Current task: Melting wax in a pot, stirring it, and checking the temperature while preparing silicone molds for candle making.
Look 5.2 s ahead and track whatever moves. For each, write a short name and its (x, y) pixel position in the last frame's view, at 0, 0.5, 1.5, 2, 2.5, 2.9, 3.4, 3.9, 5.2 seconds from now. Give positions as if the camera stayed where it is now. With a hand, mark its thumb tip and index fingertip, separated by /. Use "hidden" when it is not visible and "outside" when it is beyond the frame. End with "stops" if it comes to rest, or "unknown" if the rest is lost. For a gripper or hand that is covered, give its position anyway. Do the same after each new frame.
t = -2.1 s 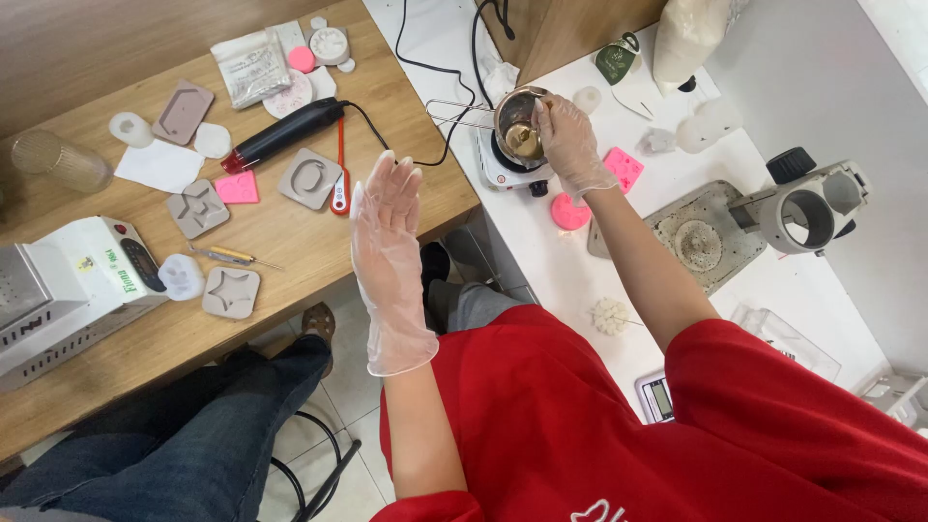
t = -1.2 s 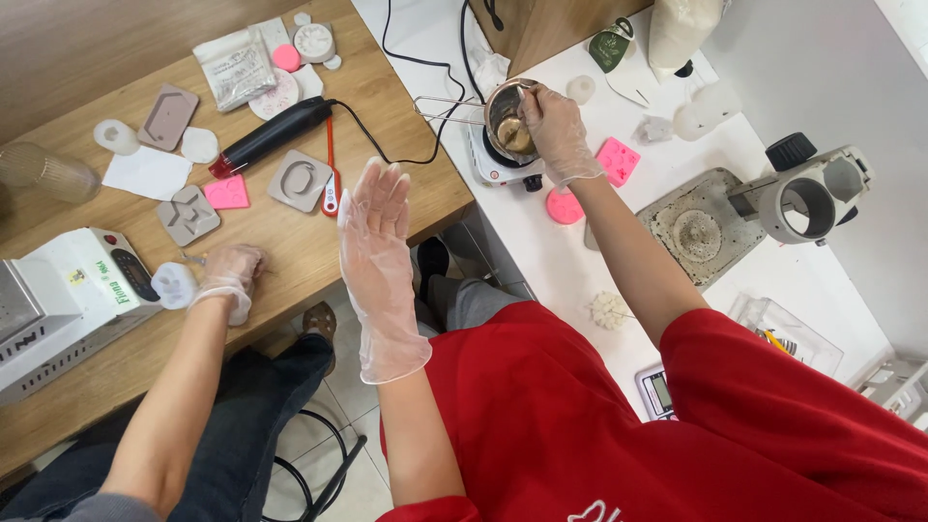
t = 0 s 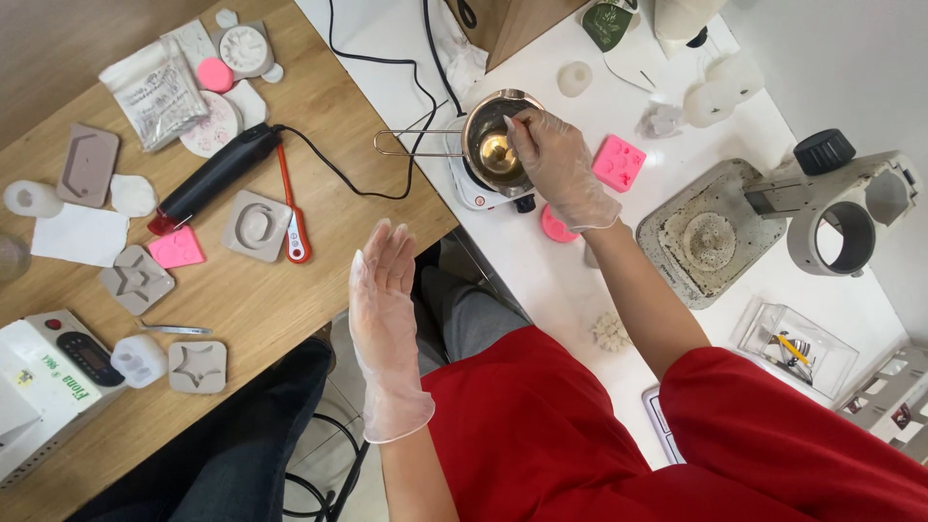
metal stirring spoon: (509, 142) (537, 112) (530, 123) (529, 128) (529, 134) (529, 133) (540, 137) (544, 141) (558, 151)
left hand: (358, 260)/(384, 222) (347, 271)/(377, 233) (351, 272)/(380, 230) (349, 274)/(378, 232) (352, 271)/(381, 233) (356, 267)/(383, 229) (357, 270)/(379, 231) (359, 276)/(382, 238) (320, 334)/(348, 288)
right hand: (510, 124)/(513, 132) (551, 115)/(541, 139) (543, 114)/(540, 135) (547, 118)/(542, 135) (545, 123)/(541, 139) (551, 121)/(545, 146) (567, 121)/(548, 133) (573, 115)/(549, 140) (595, 103)/(576, 126)

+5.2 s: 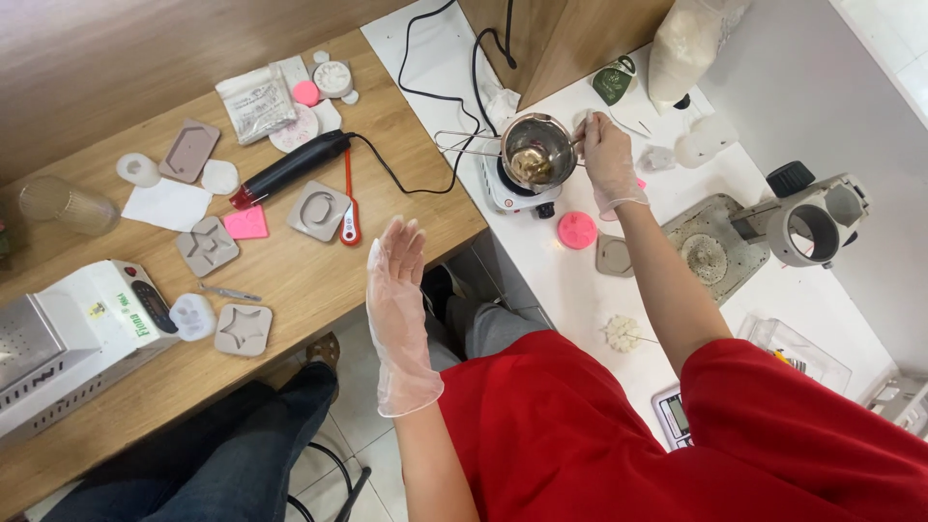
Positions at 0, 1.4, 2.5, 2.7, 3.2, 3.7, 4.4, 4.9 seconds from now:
metal stirring spoon: (561, 152) (546, 148) (542, 130) (541, 128) (549, 127) (536, 132) (542, 133) (546, 142)
left hand: (373, 247)/(396, 218) (400, 241)/(418, 216) (411, 242)/(425, 218) (406, 246)/(422, 220) (407, 249)/(422, 225) (409, 244)/(426, 220) (419, 243)/(432, 221) (419, 250)/(440, 231)
right hand: (590, 113)/(575, 133) (557, 136)/(551, 134) (558, 108)/(555, 113) (553, 112)/(548, 113) (565, 107)/(555, 115) (540, 116)/(533, 115) (543, 126)/(534, 130) (561, 134)/(549, 146)

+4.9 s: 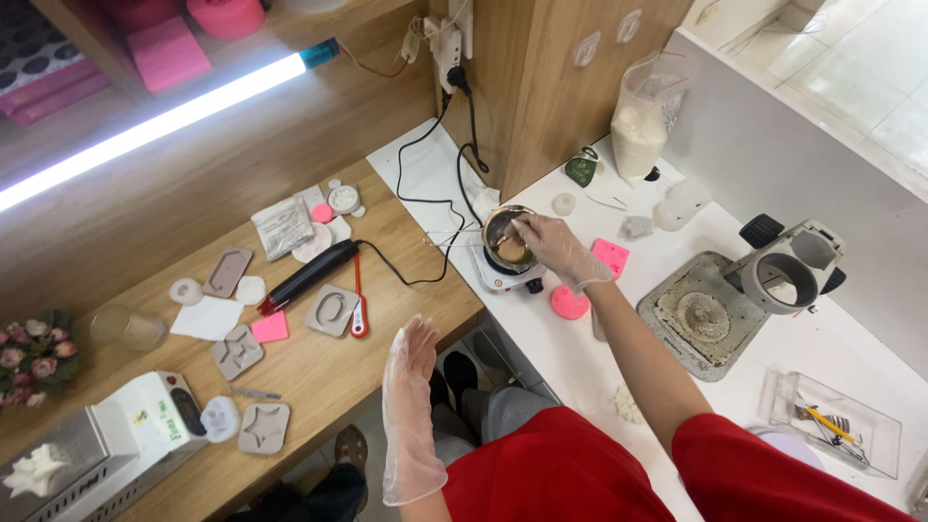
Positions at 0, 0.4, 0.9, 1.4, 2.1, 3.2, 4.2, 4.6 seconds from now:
left hand: (400, 339)/(421, 320) (413, 337)/(432, 326) (428, 366)/(443, 373) (420, 381)/(436, 385) (456, 350)/(446, 342) (456, 245)/(452, 236) (470, 277)/(454, 267) (472, 270)/(455, 260)
right hand: (519, 226)/(513, 236) (535, 231)/(535, 233) (528, 229)/(527, 239) (526, 226)/(523, 240) (519, 217)/(520, 232) (524, 229)/(523, 240) stops

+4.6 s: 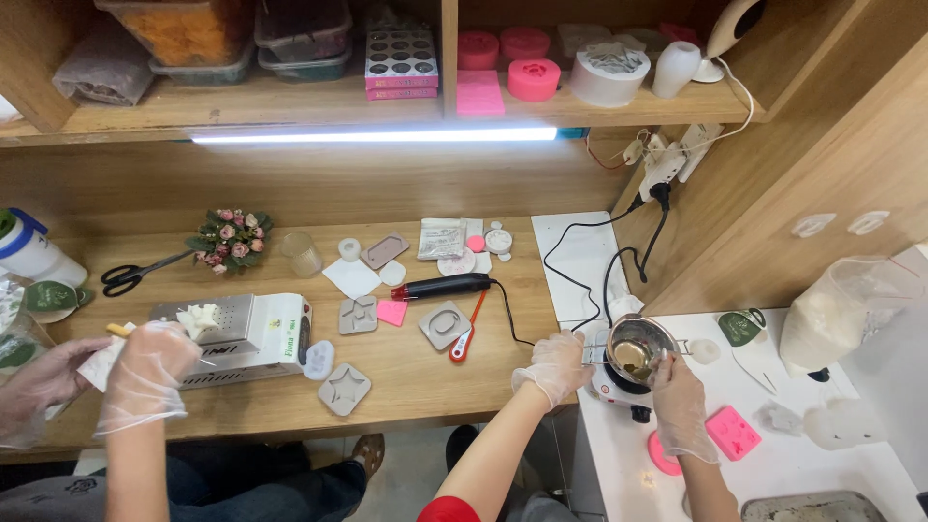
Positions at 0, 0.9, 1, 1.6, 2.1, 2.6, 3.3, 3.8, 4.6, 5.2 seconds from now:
metal stirring spoon: (652, 364) (654, 365) (651, 365) (650, 365) (652, 364) (653, 361) (654, 367) (650, 367) (667, 377) (660, 380)
left hand: (587, 367)/(575, 348) (591, 371)/(580, 367) stops
right hand: (664, 358)/(653, 369) (669, 360)/(655, 370) (667, 358)/(655, 367) (674, 362)/(660, 366) (670, 361)/(657, 365) (668, 363)/(655, 368) (671, 371)/(662, 369) (663, 369)/(657, 372) (694, 388)/(680, 387) (691, 392)/(672, 393)

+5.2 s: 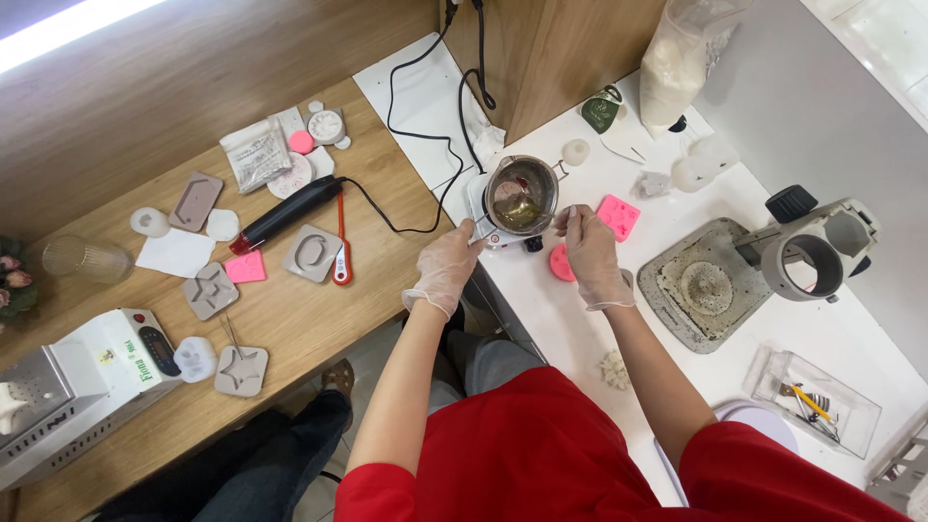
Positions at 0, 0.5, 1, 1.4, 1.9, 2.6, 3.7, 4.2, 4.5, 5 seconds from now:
metal stirring spoon: (542, 215) (537, 224) (544, 224) (546, 224) (549, 222) (550, 206) (556, 168) (549, 164) (543, 165) (541, 175)
left hand: (483, 242)/(470, 236) (482, 243)/(470, 237) (484, 242)/(472, 235) (487, 243)/(473, 240) (487, 242)/(473, 233) (486, 238)/(472, 234) (496, 204)/(481, 179) (492, 203)/(479, 179) (490, 204)/(477, 180) (493, 208)/(478, 190)
right hand: (572, 213)/(557, 222) (562, 215)/(548, 230) (564, 219)/(553, 232) (557, 219)/(545, 236) (566, 231)/(556, 239) (571, 217)/(564, 222) (571, 155)/(566, 168) (560, 149)/(560, 165) (548, 149)/(552, 159) (544, 151)/(550, 159)

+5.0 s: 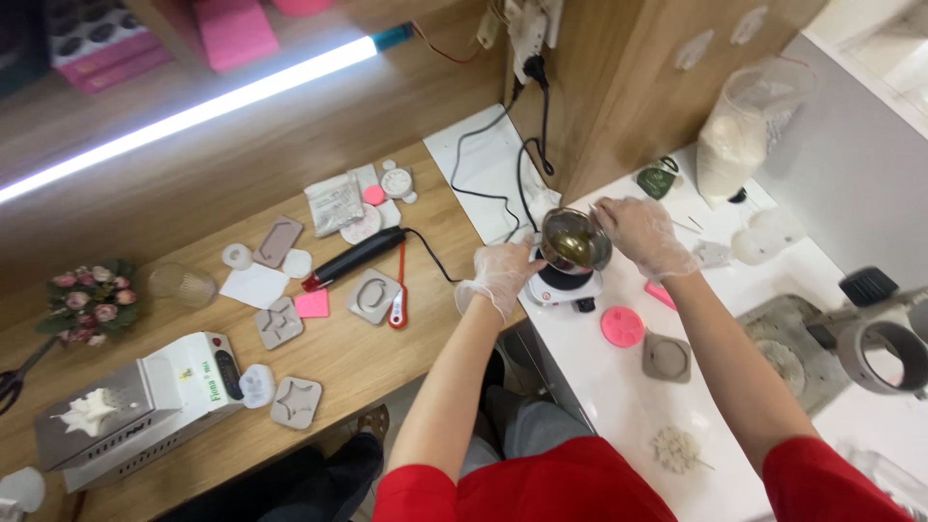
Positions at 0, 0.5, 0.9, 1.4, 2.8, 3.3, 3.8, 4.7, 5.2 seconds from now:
steel melting pot with wire handle: (574, 241) (567, 242) (562, 246) (564, 241) (562, 237) (557, 240) (554, 240) (554, 245) (558, 250)
metal stirring spoon: (592, 232) (586, 234) (584, 236) (583, 236) (564, 208) (545, 215) (545, 213) (533, 229) (541, 230)
left hand: (542, 260)/(529, 242) (536, 276)/(512, 272) (532, 281)/(503, 267) (534, 282)/(491, 243) (524, 279)/(520, 252) (521, 279)/(518, 253) (518, 281)/(517, 253) (510, 288)/(517, 253) (503, 293)/(518, 253)
right hand: (596, 210)/(601, 218) (599, 230)/(596, 237) (594, 227)/(589, 237) (593, 223)/(589, 238) (562, 184)/(562, 203) (538, 192)/(537, 203) (542, 193)/(539, 205) (525, 221)/(529, 236) (537, 218)/(534, 232)

